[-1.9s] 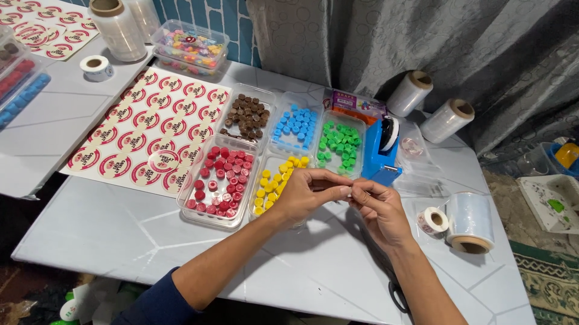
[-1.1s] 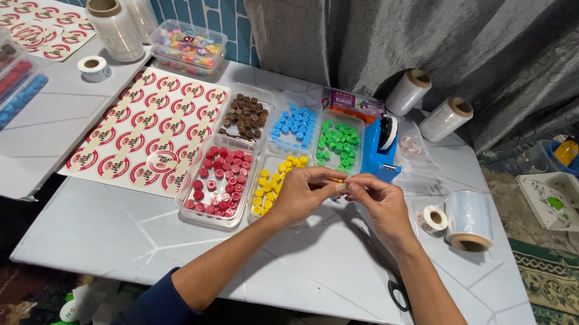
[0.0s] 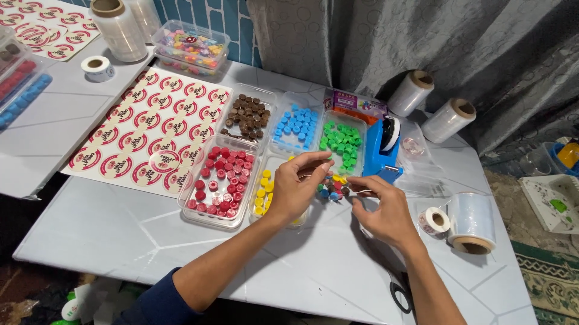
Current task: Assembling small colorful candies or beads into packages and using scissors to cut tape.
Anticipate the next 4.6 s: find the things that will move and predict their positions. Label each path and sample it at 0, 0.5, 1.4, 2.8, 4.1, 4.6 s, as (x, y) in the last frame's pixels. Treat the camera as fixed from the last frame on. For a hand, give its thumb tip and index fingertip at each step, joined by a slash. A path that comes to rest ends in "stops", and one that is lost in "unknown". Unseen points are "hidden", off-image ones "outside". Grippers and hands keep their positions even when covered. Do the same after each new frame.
blue round candy: (334, 196) (334, 195) (345, 194) (348, 188) stops
left hand: (328, 166)/(329, 153) (331, 173)/(334, 157) (345, 190)/(348, 182) (349, 192)/(350, 179) (346, 187)/(344, 173) (345, 187)/(342, 175)
right hand: (353, 201)/(347, 181) (342, 197)/(334, 188) (350, 201)/(349, 182) (355, 184)/(354, 187) (348, 188)/(360, 162) (346, 186)/(358, 166)

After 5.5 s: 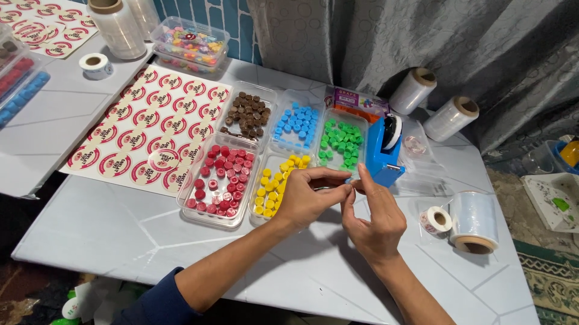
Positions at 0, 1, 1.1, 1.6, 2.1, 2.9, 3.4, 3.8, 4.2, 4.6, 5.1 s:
blue round candy: (349, 185) (348, 190) (349, 192) (348, 190) (350, 191) (342, 178) (339, 173) (339, 174) (339, 175) (338, 172) (342, 177)
small piece of clear tape: hidden hidden hidden hidden hidden hidden (396, 167) (393, 174) (389, 179) (364, 181) (350, 180)
left hand: (352, 190)/(350, 172) (347, 199)/(354, 168) (350, 197)/(356, 170) (345, 191)/(349, 168) (346, 193)/(349, 176) (339, 173)/(345, 168) (339, 171)/(341, 163) (342, 171)/(343, 163) (341, 173)/(342, 163) (339, 172)/(340, 161) (336, 180)/(345, 165)
right hand: (356, 188)/(360, 164) (350, 188)/(349, 183) (352, 190)/(350, 183) (342, 200)/(344, 178) (346, 193)/(347, 181) (394, 158)/(396, 162) (396, 163)/(400, 158) (392, 174)/(397, 167) (390, 178)/(410, 176) (365, 182)/(371, 169) (354, 183)/(353, 179)

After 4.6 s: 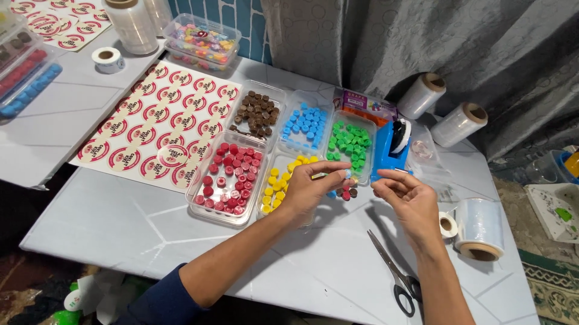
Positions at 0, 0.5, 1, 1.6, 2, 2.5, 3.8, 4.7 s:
blue round candy: (347, 174) (350, 179) (354, 183) (355, 186) (353, 185) (353, 191) (359, 188) (355, 177)
small piece of clear tape: (373, 184) (359, 183) (358, 182) (358, 182) (356, 182) hidden hidden hidden
left hand: (349, 174)/(350, 163) (345, 182)/(354, 168) (352, 187)/(358, 171) (356, 187)/(358, 171) (352, 184)/(355, 174) (353, 189)/(353, 164) (362, 188)/(361, 178) (351, 177)/(349, 160)
right hand: (373, 185)/(380, 172) (363, 185)/(362, 181) (357, 187)/(366, 165) (355, 187)/(373, 169) (350, 188)/(364, 174) (349, 196)/(356, 175) (360, 187)/(360, 183) (354, 181)/(359, 177)

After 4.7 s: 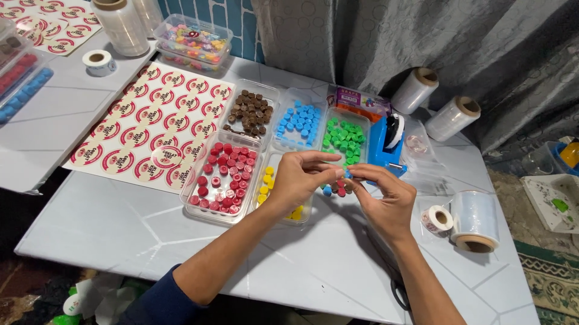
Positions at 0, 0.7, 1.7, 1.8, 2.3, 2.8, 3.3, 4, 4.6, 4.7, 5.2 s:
red round candy: hidden hidden hidden hidden hidden hidden (244, 161) (283, 150) (346, 201) (344, 207) hidden
blue round candy: (347, 173) (335, 195) stops
left hand: (343, 173)/(341, 157) (325, 146)/(326, 142) (274, 117)/(283, 118) (262, 114)/(279, 126) (317, 168)/(316, 179) (366, 277)/(355, 271) (359, 280)/(357, 272) (358, 239)/(349, 238) (351, 211)/(355, 206) (346, 212)/(351, 207) (354, 231)/(360, 231)
right hand: (346, 177)/(351, 173) (339, 198)/(335, 196) (384, 168)/(388, 164) (383, 168)/(387, 164) (369, 163)/(372, 158) (247, 168)/(249, 168) (238, 167)/(234, 165) (276, 154)/(274, 150) (352, 210)/(351, 198) (351, 211)/(349, 202) (409, 174)/(409, 173)

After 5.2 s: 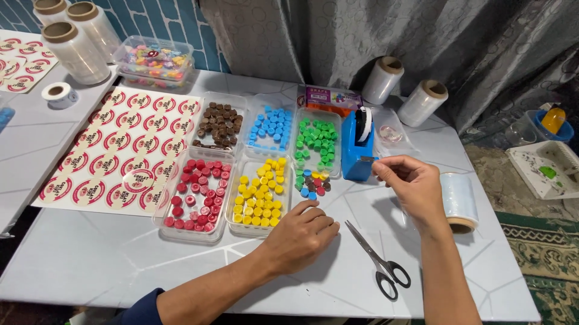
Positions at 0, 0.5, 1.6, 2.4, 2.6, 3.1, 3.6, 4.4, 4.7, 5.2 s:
small white sticker roll: (415, 206) (415, 206) (408, 207) (407, 202) (414, 225) (406, 239) stops
left hand: (329, 229)/(335, 228) (328, 228)/(335, 226) (349, 248)/(365, 232) (390, 216)/(384, 182) (393, 216)/(386, 185) (391, 216)/(384, 185) (388, 215)/(381, 182) (384, 217)/(377, 181) (386, 219)/(378, 184) (388, 219)/(379, 186)
right hand: (375, 166)/(375, 165) (396, 158)/(396, 157) (407, 216)/(407, 191) (401, 213)/(413, 188) (403, 235)/(410, 216) (430, 217)/(475, 170) (405, 194)/(397, 169) (383, 203)/(388, 178) (379, 199)/(385, 178) (385, 190)/(389, 174)

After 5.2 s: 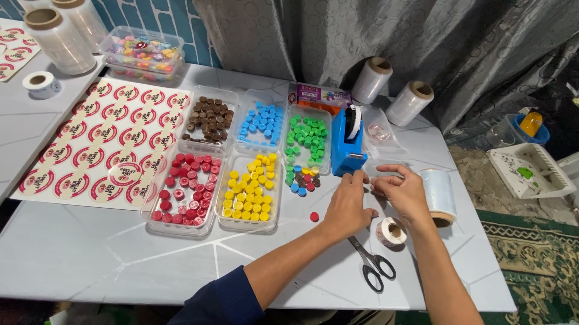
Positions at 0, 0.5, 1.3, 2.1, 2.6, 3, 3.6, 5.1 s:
small white sticker roll: (392, 232) (392, 232) (392, 232) (390, 231) (397, 186) (472, 199) (462, 233) (449, 191)
short roll of clear plastic film: (438, 198) (438, 198) (438, 198) (438, 198) (438, 198) (438, 198) (445, 205) (438, 216)
left hand: (374, 213)/(366, 181) (374, 213)/(364, 182) (373, 197)/(365, 177) (372, 197)/(373, 190) (371, 200)/(369, 188) (363, 196)/(361, 183) (365, 207)/(363, 191) (341, 199)/(342, 181)
right hand: (371, 185)/(376, 169) (363, 188)/(369, 174) (362, 180)/(371, 167) (382, 245)/(390, 238) (392, 194)/(399, 190) (482, 195)/(486, 198) (462, 221)/(464, 212) (433, 176)/(440, 177)

